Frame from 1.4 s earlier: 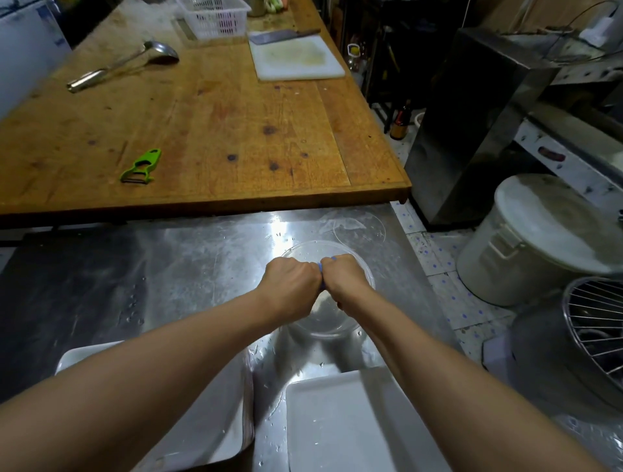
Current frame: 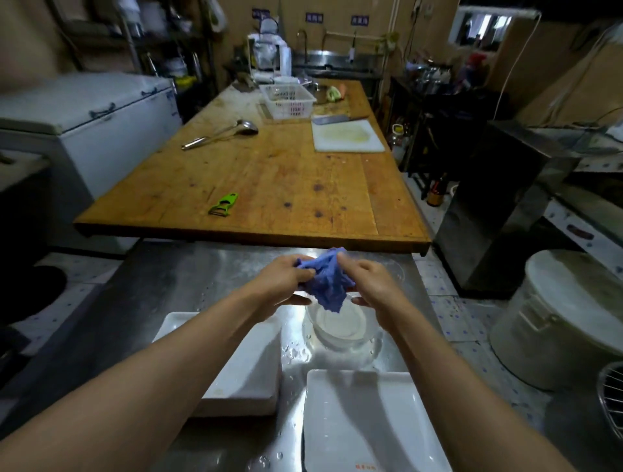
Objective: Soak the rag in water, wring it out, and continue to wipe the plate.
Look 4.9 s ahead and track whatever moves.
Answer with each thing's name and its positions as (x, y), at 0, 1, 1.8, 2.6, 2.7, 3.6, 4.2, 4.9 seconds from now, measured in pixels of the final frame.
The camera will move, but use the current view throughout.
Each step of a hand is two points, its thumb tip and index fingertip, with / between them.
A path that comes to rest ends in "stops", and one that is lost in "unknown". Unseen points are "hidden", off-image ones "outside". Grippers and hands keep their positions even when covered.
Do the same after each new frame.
blue rag: (328, 278) (95, 301) (100, 313) (176, 356) (183, 354) (194, 336) (225, 357) (180, 327)
left hand: (313, 272)/(323, 269) (57, 275)/(69, 251) (22, 269)/(21, 237) (110, 325)/(113, 306) (117, 313)/(107, 316) (164, 343)/(188, 321) (142, 373)/(164, 342) (151, 376)/(156, 341)
right hand: (336, 257)/(333, 270) (169, 259)/(148, 263) (165, 327)/(185, 294) (247, 333)/(247, 347) (249, 320)/(246, 339) (209, 330)/(208, 305) (232, 365)/(231, 362) (176, 330)/(190, 319)

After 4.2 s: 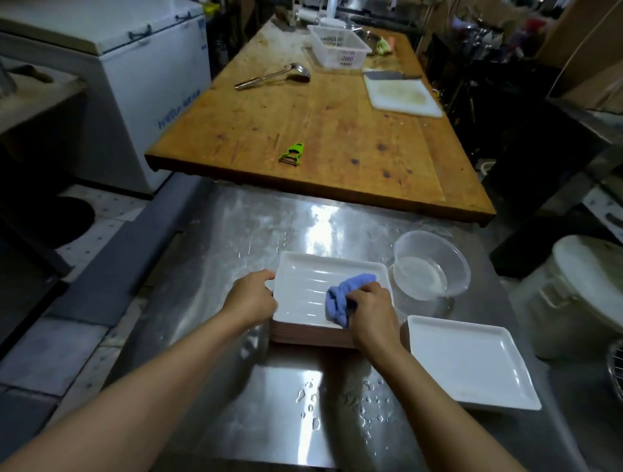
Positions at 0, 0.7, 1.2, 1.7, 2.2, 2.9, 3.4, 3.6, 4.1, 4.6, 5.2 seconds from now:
blue rag: (345, 296) (296, 265) (369, 278) (321, 310) (329, 308) (332, 275) (362, 319) (335, 333) (430, 322) (440, 316) (416, 212)
white rectangular plate with red underside: (321, 290) (321, 290) (321, 290) (321, 290) (321, 290) (321, 290) (321, 290) (321, 290) (321, 290) (354, 290) (358, 291)
left hand: (270, 302)/(281, 277) (276, 306)/(274, 276) (274, 305)/(273, 281) (267, 305)/(275, 282) (269, 313)/(277, 284) (280, 311)/(277, 286) (280, 312)/(276, 286) (276, 310)/(276, 284) (338, 331)/(338, 327) (353, 291)/(346, 292) (319, 248)/(335, 260)
right hand: (355, 303)/(348, 301) (296, 268)/(301, 259) (364, 281)/(369, 273) (323, 324)/(320, 324) (334, 334)/(328, 327) (326, 289)/(327, 267) (367, 324)/(363, 317) (334, 332)/(338, 318) (432, 321)/(428, 310) (440, 311)/(440, 301) (438, 244)/(427, 191)

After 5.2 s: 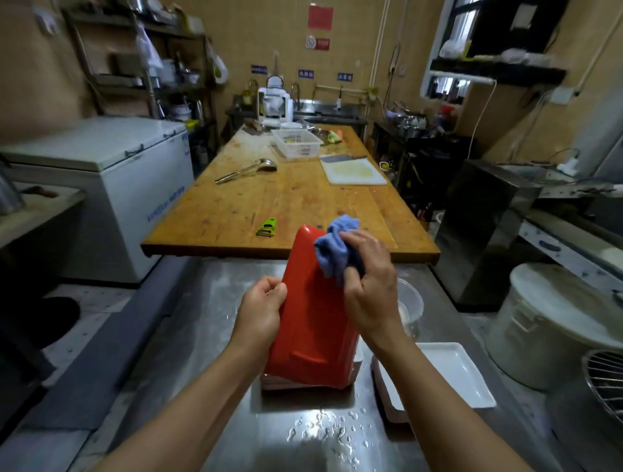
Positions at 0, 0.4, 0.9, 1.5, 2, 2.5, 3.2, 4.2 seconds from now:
blue rag: (334, 249) (286, 243) (332, 252) (382, 276) (378, 261) (351, 285) (340, 281) (511, 433)
white rectangular plate with red underside: (313, 311) (308, 332) (306, 292) (319, 272) (327, 276) (325, 273) (291, 285) (444, 377)
left hand: (282, 285)/(293, 290) (276, 279)/(287, 286) (269, 270)/(277, 277) (276, 252)/(294, 252) (277, 257)/(292, 261) (276, 260)/(302, 266) (242, 282)/(261, 279) (410, 394)/(425, 395)
right hand: (350, 266)/(338, 236) (286, 249)/(287, 232) (337, 259)/(337, 241) (379, 278)/(381, 261) (384, 264)/(375, 246) (346, 306)/(347, 280) (343, 287)/(339, 260) (482, 396)/(497, 414)

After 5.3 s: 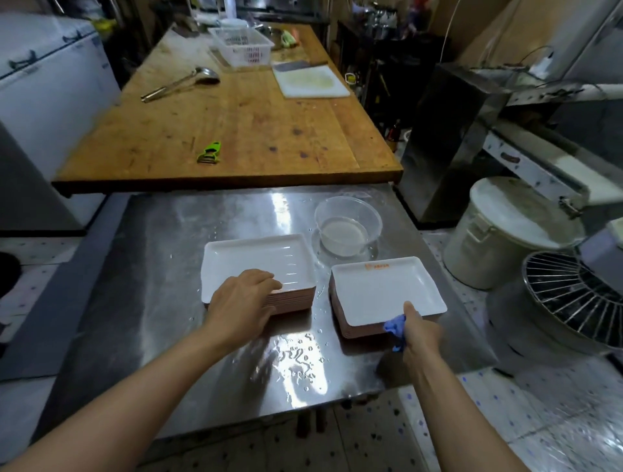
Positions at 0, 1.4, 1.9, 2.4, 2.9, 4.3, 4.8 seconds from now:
blue rag: (395, 330) (246, 248) (219, 273) (265, 279) (262, 250) (336, 262) (336, 238)
white rectangular plate with red underside: (259, 265) (259, 265) (259, 265) (259, 265) (259, 265) (259, 265) (262, 247)
left hand: (271, 306)/(278, 281) (203, 289)/(205, 272) (204, 291)/(211, 269) (205, 291)/(209, 273) (199, 293)/(210, 276) (250, 310)/(251, 308) (258, 237)/(251, 237)
right hand: (401, 305)/(391, 320) (250, 262)/(246, 243) (224, 282)/(212, 273) (275, 285)/(261, 280) (265, 268)/(257, 245) (352, 276)/(342, 269) (348, 250)/(330, 235)

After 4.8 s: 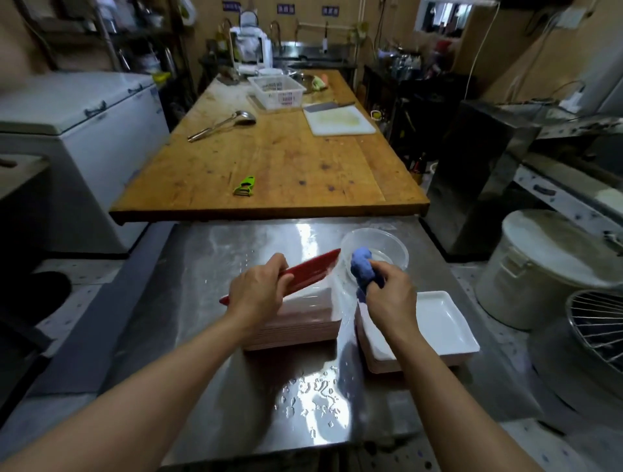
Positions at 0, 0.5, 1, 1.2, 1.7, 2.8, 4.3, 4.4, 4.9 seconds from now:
blue rag: (363, 271) (295, 194) (270, 185) (307, 200) (307, 226) (359, 244) (408, 256) (420, 264) (469, 331)
white rectangular plate with red underside: (292, 276) (282, 274) (285, 291) (287, 272) (264, 221) (300, 244) (316, 249) (324, 249) (400, 298)
left hand: (290, 267)/(282, 267) (253, 239)/(260, 249) (249, 240)/(258, 249) (248, 242)/(254, 252) (216, 203)/(219, 212) (236, 213)/(259, 216) (258, 242)/(272, 239) (269, 248)/(283, 246) (382, 318)/(379, 320)
right hand: (375, 282)/(357, 268) (301, 216)/(294, 189) (263, 200)/(264, 163) (300, 196)/(303, 167) (300, 223)/(310, 186) (357, 252)/(340, 212) (407, 241)/(396, 263) (419, 251)/(409, 271) (449, 277)/(439, 297)

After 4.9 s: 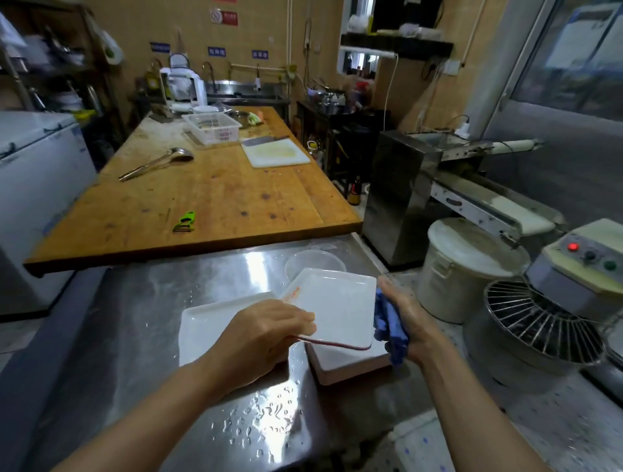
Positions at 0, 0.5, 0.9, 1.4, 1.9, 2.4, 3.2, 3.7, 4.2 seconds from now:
blue rag: (390, 326) (401, 355) (382, 363) (366, 356) (260, 312) (262, 307) (195, 329) (222, 340) (257, 329)
white rectangular plate with red underside: (331, 308) (358, 331) (359, 331) (355, 330) (363, 330) stops
left hand: (310, 326)/(311, 329) (301, 351)/(316, 322) (263, 345)/(276, 321) (239, 348)/(244, 324) (185, 353)/(175, 334) (182, 354)/(184, 340) (183, 354)/(186, 337) (177, 356)/(186, 341) (176, 354)/(185, 337)
right hand: (370, 283)/(364, 301) (395, 343)/(396, 344) (378, 346)/(379, 349) (357, 331)/(367, 344) (253, 312)/(264, 306) (265, 322)/(262, 307) (201, 337)/(191, 342) (231, 352)/(217, 354) (266, 349)/(257, 335)

